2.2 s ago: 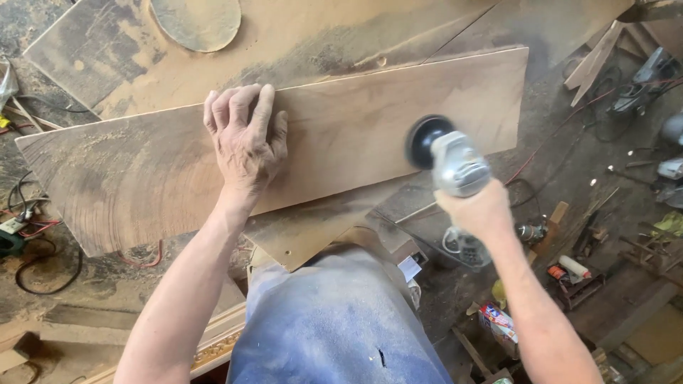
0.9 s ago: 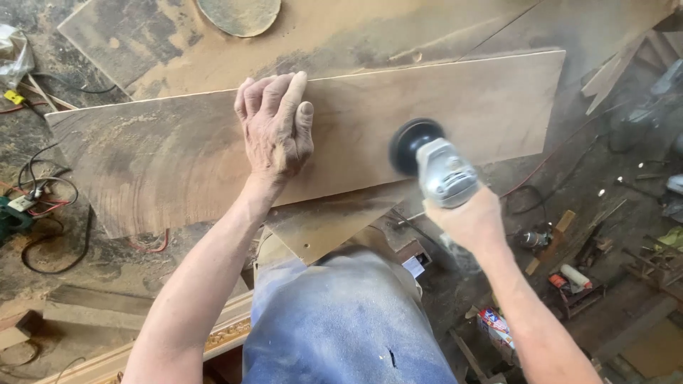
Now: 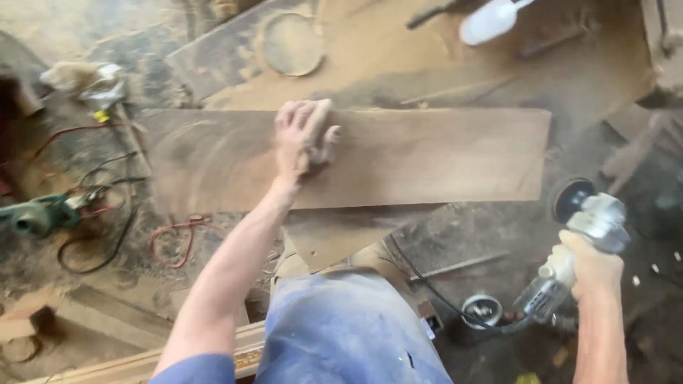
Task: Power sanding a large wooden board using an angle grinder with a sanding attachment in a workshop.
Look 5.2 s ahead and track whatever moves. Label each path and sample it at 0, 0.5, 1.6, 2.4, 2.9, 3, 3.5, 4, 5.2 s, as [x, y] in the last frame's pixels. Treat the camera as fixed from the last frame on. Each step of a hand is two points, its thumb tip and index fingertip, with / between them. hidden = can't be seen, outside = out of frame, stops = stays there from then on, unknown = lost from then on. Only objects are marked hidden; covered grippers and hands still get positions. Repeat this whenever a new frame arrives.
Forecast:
angle grinder with black sanding disc: [592, 231] [381, 193] [135, 250] [166, 224] [217, 226] [163, 227] [141, 226] [142, 180] [266, 153]
long wooden board: [347, 158] [337, 194] [368, 154] [376, 154] [373, 156] [375, 156] [372, 156] [374, 158] [383, 155]
left hand: [335, 126]/[328, 106] [396, 260]/[359, 199] [165, 259]/[88, 244] [196, 237]/[125, 214] [246, 244]/[180, 217] [198, 241]/[121, 219] [178, 231]/[107, 217] [174, 197]/[108, 168] [281, 185]/[243, 133]
right hand: [558, 233]/[565, 242] [350, 218]/[365, 197] [438, 134]/[458, 106] [435, 132]/[455, 107] [435, 133]/[455, 106] [435, 132]/[456, 105] [434, 133]/[454, 106] [435, 135]/[453, 107] [435, 138]/[453, 103]

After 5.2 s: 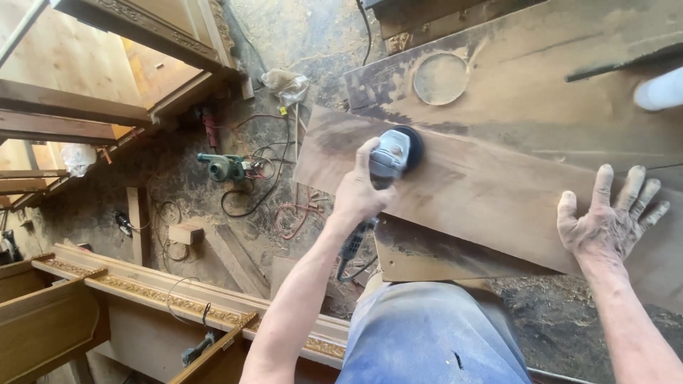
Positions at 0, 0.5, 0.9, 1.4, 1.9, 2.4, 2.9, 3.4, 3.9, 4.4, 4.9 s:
angle grinder with black sanding disc: [388, 160] [317, 129] [377, 153] [386, 142] [310, 127] [443, 160] [403, 151] [322, 152] [387, 159] [304, 131] [315, 158]
long wooden board: [499, 199] [497, 196] [496, 198] [494, 198] [495, 196] [499, 198] [490, 196] stops
left hand: [391, 190]/[377, 140] [331, 151]/[301, 113] [385, 183]/[367, 135] [394, 171]/[371, 127] [325, 145]/[293, 116] [442, 199]/[427, 138] [407, 183]/[385, 134] [334, 178]/[306, 139] [395, 190]/[371, 143] [318, 148]/[289, 119] [328, 181]/[298, 144]

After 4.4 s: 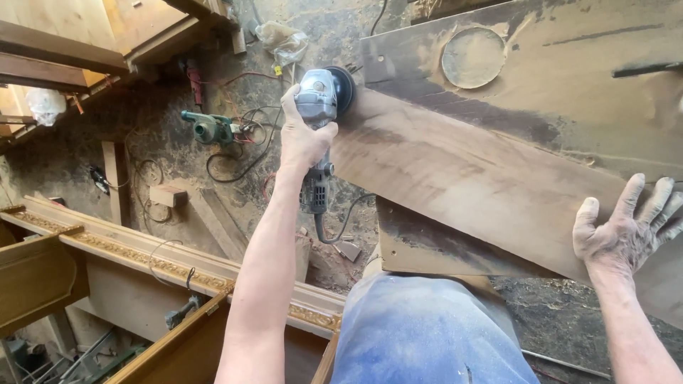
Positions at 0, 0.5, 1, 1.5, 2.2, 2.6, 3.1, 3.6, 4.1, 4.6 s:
angle grinder with black sanding disc: [316, 103] [326, 137] [394, 194] [391, 180] [416, 173] [318, 119] [458, 167] [462, 162] [473, 156] [493, 161]
left hand: [330, 126]/[299, 88] [339, 165]/[308, 118] [396, 220]/[384, 176] [396, 209]/[375, 164] [420, 203]/[403, 158] [330, 142]/[302, 102] [451, 201]/[445, 147] [459, 196]/[457, 140] [474, 189]/[467, 134] [490, 193]/[483, 140]
right hand: [590, 203]/[639, 177] [587, 202]/[638, 176] [589, 201]/[639, 175] [587, 202]/[638, 177] [589, 202]/[641, 175] [588, 205]/[638, 177] [587, 204]/[638, 175] [593, 203]/[644, 177] [680, 231]/outside [682, 229]/outside

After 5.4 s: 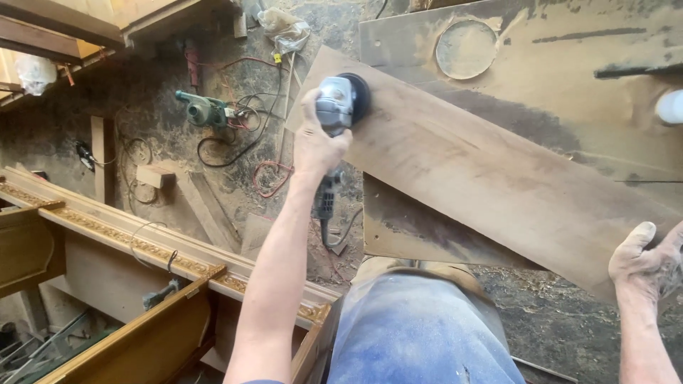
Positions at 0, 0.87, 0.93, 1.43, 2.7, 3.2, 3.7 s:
angle grinder with black sanding disc: [334, 109] [375, 179] [386, 183] [303, 135] [304, 126] [385, 139] [442, 166]
left hand: [343, 136]/[320, 92] [384, 204]/[360, 164] [395, 208]/[373, 166] [320, 158]/[289, 120] [322, 155]/[295, 113] [390, 168]/[368, 125] [431, 198]/[429, 146]

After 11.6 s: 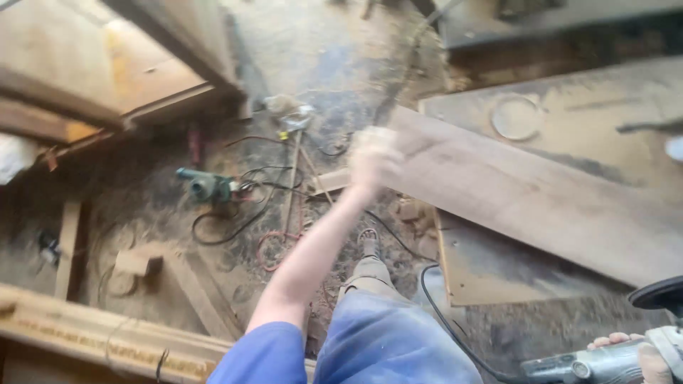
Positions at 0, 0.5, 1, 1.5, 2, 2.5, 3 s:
angle grinder with black sanding disc: hidden outside [493, 281] [513, 236] [660, 242] [494, 228] [478, 229]
long wooden board: [539, 203] [600, 237] [606, 231] [613, 221] [598, 217] [595, 215] [586, 216]
left hand: [406, 163]/[396, 157] [416, 209]/[413, 216] [444, 167]/[433, 177] [445, 167]/[434, 176] [442, 164]/[434, 178] stops

